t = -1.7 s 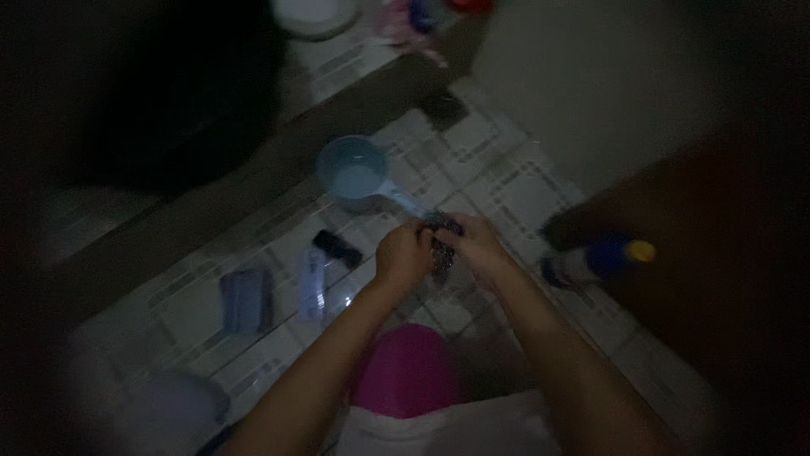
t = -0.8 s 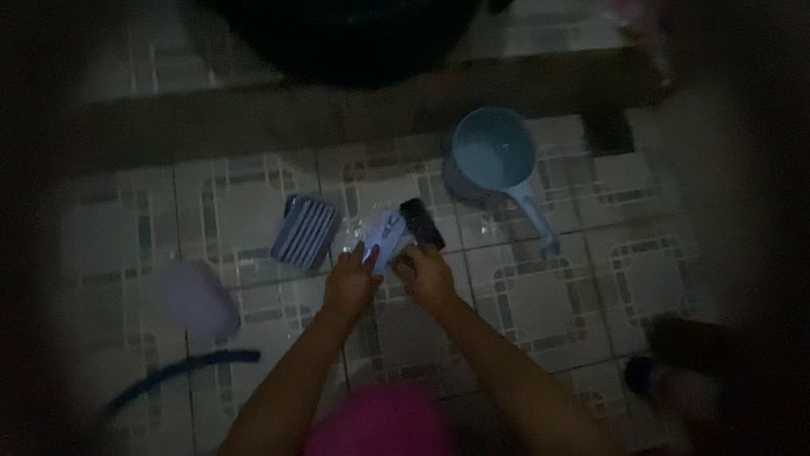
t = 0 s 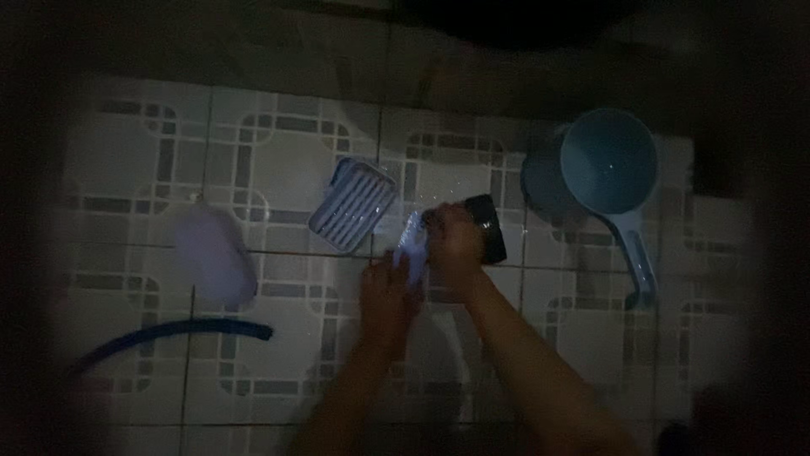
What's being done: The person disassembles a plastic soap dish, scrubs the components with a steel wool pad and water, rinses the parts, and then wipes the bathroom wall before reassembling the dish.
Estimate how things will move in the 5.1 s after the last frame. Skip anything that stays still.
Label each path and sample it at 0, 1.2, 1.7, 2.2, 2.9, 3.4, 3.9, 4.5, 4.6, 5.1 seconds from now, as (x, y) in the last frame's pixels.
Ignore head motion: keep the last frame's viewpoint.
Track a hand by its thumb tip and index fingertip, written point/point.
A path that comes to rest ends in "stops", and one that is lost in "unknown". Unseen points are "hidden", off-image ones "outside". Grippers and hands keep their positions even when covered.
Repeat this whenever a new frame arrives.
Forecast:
steel wool pad: (433, 222) hidden hidden (447, 250) (410, 243) (407, 307) (456, 274) (431, 270) hidden hidden
flat lavender soap dish bracket: (410, 246) (405, 244) (410, 245) (406, 253) (411, 261) (432, 271) stops
slotted lavender soap tray: (353, 205) (353, 205) (353, 205) (353, 205) (353, 205) (353, 205) (402, 255) (411, 291) (404, 297) (403, 295)
left hand: (415, 293)/(405, 260) (415, 289)/(408, 259) (417, 291)/(399, 264) (384, 271)/(386, 253) (401, 289)/(386, 283) (381, 281)/(357, 257) (384, 295)/(381, 287) (406, 309)/(402, 303) (408, 310)/(400, 306) (404, 309)/(397, 295)
right hand: (417, 245)/(419, 248) (413, 247)/(412, 239) (403, 246)/(406, 240) (451, 244)/(450, 241) (409, 265)/(408, 251) (410, 297)/(412, 291) (460, 262)/(462, 249) (417, 284)/(417, 271) (417, 280)/(414, 273) (406, 293)/(400, 290)

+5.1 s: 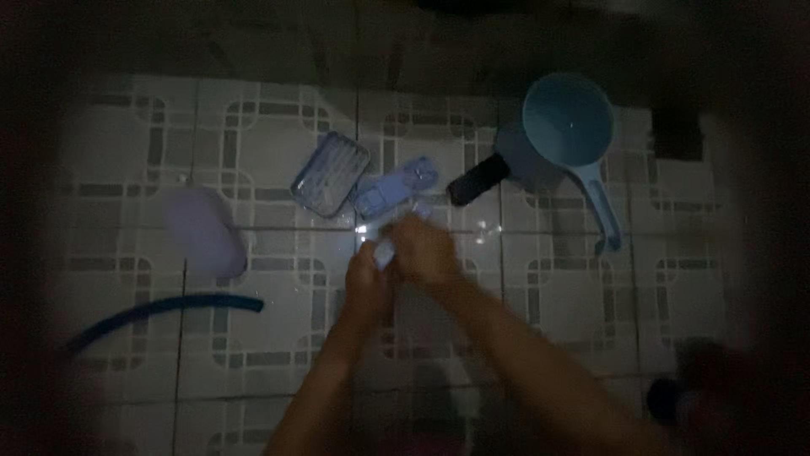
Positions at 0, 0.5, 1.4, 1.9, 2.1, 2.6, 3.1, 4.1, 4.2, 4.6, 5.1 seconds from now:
slotted lavender soap tray: (391, 243) (397, 244) (394, 234) (393, 228) (378, 240) (381, 232) (384, 226) (382, 238) (370, 236) (368, 266) (368, 264)
left hand: (393, 255)/(385, 244) (389, 262)/(386, 254) (387, 224)/(396, 215) (393, 246)/(391, 225) (394, 239)/(391, 230) (390, 242)/(395, 240) (393, 246)/(390, 240) (372, 267)/(375, 262) (370, 265)/(368, 259) (332, 264)/(356, 261) (333, 268)/(359, 267)
right hand: (390, 232)/(386, 232) (411, 230)/(407, 222) (393, 234)/(386, 223) (397, 220)/(397, 212) (385, 229)/(385, 226) (397, 240)/(395, 221) (415, 202)/(408, 200) (391, 240)/(385, 231) (401, 226)/(396, 218) (380, 246)/(378, 240) (400, 237)/(397, 234)

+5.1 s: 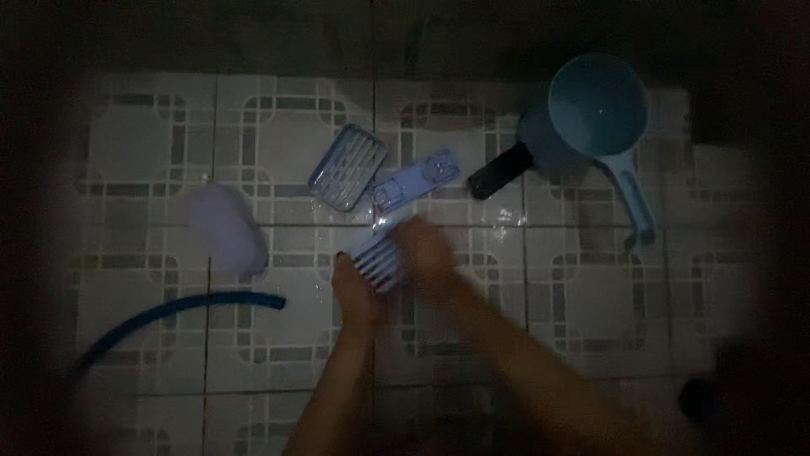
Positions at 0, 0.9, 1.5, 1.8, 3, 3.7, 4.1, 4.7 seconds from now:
steel wool pad: hidden hidden (445, 235) (459, 238) hidden hidden (431, 234) (417, 238)
slotted lavender soap tray: (380, 256) (392, 249) (397, 247) (425, 258) (420, 238) (409, 246) (409, 224) (409, 215)
left hand: (344, 260)/(370, 259) (342, 257)/(363, 262) (352, 251)/(370, 253) (452, 284)/(452, 277) (389, 261)/(386, 238) (387, 264)/(382, 239) (374, 246)/(373, 227) (375, 247)/(373, 225)
right hand: (411, 228)/(408, 225) (396, 279)/(394, 264) (446, 217)/(447, 211) (464, 218)/(463, 212) (409, 265)/(408, 252) (420, 239)/(419, 237) (434, 234)/(433, 230) (411, 254)/(407, 245)

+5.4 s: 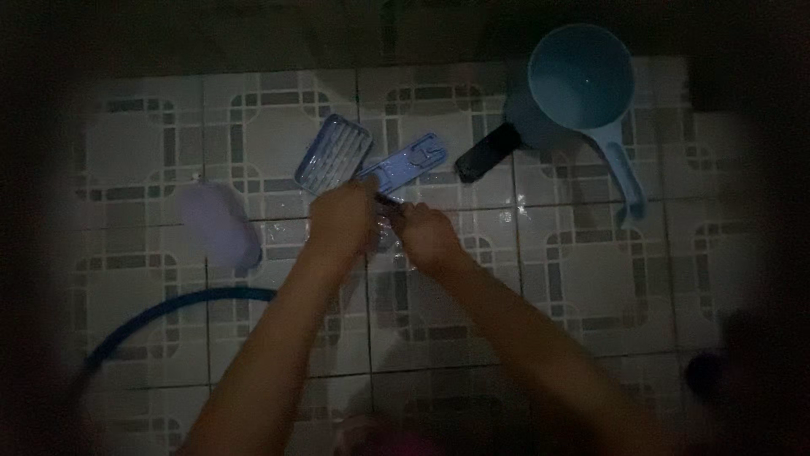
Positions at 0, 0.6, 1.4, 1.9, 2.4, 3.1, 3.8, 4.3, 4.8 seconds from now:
steel wool pad: (396, 218) (402, 212) (409, 204) (407, 207) (397, 200) (415, 198) (434, 196) (435, 192) (436, 241)
slotted lavender soap tray: (383, 210) (378, 218) (378, 206) (384, 211) (390, 206) (395, 194) (416, 228) (414, 229) (376, 216)
left hand: (369, 201)/(366, 186) (360, 196)/(365, 183) (346, 213)/(342, 196) (355, 235)/(355, 210) (367, 237)/(367, 221) (388, 207)/(396, 214) (390, 239)/(392, 227) (391, 249)/(390, 221) (361, 201)/(374, 206)
right hand: (407, 234)/(403, 223) (379, 251)/(379, 242) (400, 225)/(401, 222) (402, 228)/(399, 220) (402, 202)/(406, 196) (406, 198)/(410, 192) (432, 160)/(430, 173) (431, 175)/(433, 181) (406, 223)/(402, 207)

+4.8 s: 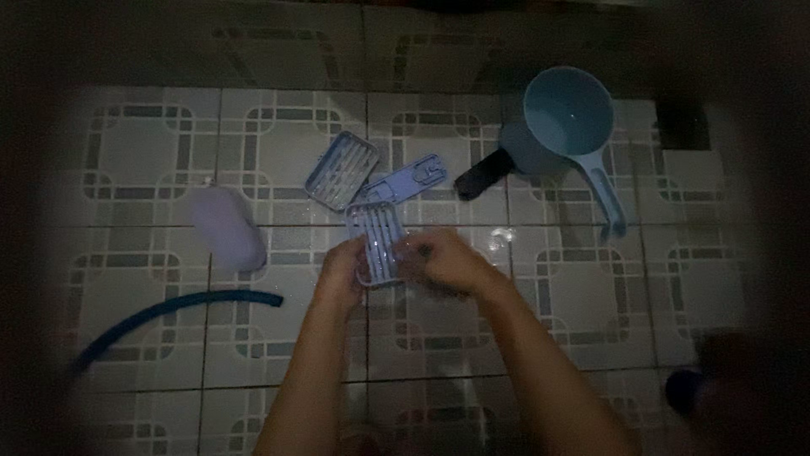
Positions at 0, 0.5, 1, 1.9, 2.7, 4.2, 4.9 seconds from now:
steel wool pad: (433, 274) (441, 273) (449, 272) (397, 262) (342, 229) (401, 262) hidden
slotted lavender soap tray: (377, 243) (376, 225) (387, 250) (421, 212) stops
slotted lavender soap tray: (342, 171) (342, 171) (342, 171) (331, 168) (332, 264) (345, 259) (358, 246)
left hand: (362, 236)/(373, 241) (357, 234)/(364, 226) (369, 221)/(370, 218) (339, 218)/(338, 199) (336, 295)/(342, 294) (348, 285)/(358, 288) (365, 287)/(358, 280)
right hand: (404, 255)/(400, 241) (388, 278)/(391, 263) (410, 257)/(405, 250) (408, 260)/(401, 240) (345, 245)/(349, 240) (388, 231)/(376, 238) (354, 299)/(352, 293)

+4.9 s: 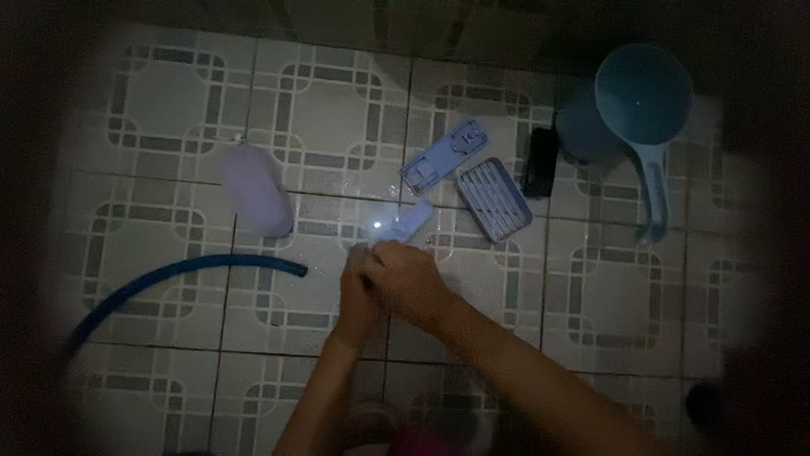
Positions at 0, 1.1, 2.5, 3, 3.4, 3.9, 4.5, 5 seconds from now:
steel wool pad: hidden hidden (426, 234) (425, 233) (458, 238) (434, 232) (457, 225) (444, 220)
slotted lavender soap tray: (402, 225) (395, 251) (388, 252) (437, 269) (426, 230) (413, 232) (369, 236) (397, 257)
left hand: (390, 262)/(382, 254) (357, 257)/(381, 251) (350, 265)/(374, 252) (433, 253)/(426, 251) (431, 221)/(417, 206) (419, 248)/(418, 227) (397, 248)/(401, 231) (383, 222)/(388, 210)
right hand: (376, 273)/(374, 266) (411, 261)/(413, 237) (426, 220)/(428, 214) (436, 201)/(427, 201) (462, 230)/(460, 221) (430, 192)/(427, 191) (459, 197)/(457, 197) (456, 212)/(457, 189)

